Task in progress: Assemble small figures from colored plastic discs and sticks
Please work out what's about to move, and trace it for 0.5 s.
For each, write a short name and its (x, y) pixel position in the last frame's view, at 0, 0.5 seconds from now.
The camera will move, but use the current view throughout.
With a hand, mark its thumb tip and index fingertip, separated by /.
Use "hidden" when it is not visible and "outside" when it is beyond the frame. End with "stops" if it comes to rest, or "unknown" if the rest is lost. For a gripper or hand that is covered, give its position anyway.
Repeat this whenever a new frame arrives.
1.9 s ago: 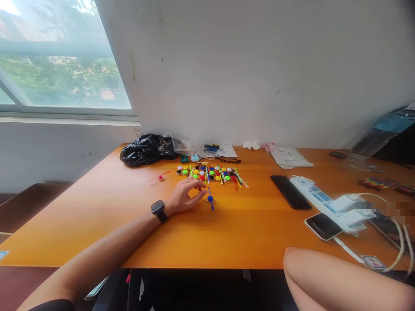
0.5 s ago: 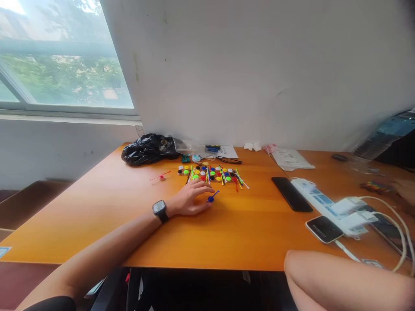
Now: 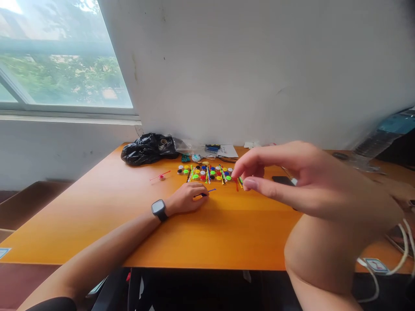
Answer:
blue disc-and-stick figure: (204, 194) (177, 165)
left hand: (208, 196)/(210, 198) (180, 167)/(182, 166)

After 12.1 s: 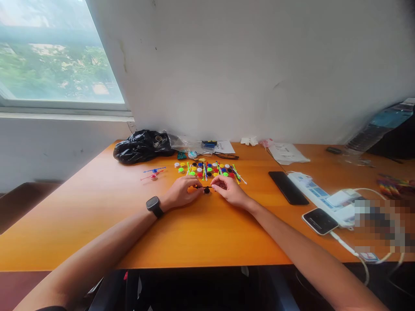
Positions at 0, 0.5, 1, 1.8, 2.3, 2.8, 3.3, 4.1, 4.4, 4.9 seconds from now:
black plastic stick: (206, 187) (207, 189) (207, 190) (207, 193) (207, 193) (207, 193) (205, 196) hidden hidden hidden
left hand: (202, 189)/(202, 191) (204, 191)/(209, 191) (205, 194)/(204, 196) (197, 178)/(199, 177) (207, 201)/(213, 183) (207, 204)/(212, 189) (205, 197)/(205, 193) (172, 172)/(177, 169) (171, 171)/(177, 167) (183, 175)/(186, 172)
right hand: (211, 185)/(211, 186) (210, 188)/(211, 188) (209, 189)/(211, 188) (216, 174)/(219, 184) (214, 181)/(217, 186) (213, 182)/(217, 187) (213, 183)/(216, 188) (210, 186)/(215, 192) stops

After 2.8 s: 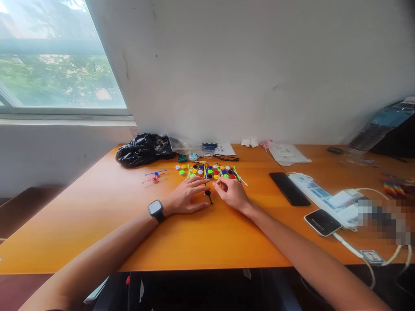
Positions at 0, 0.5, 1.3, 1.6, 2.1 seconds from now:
left hand: (208, 206)/(213, 191) (205, 198)/(206, 195) (173, 174)/(178, 172) (172, 174)/(178, 169) (184, 177)/(186, 174)

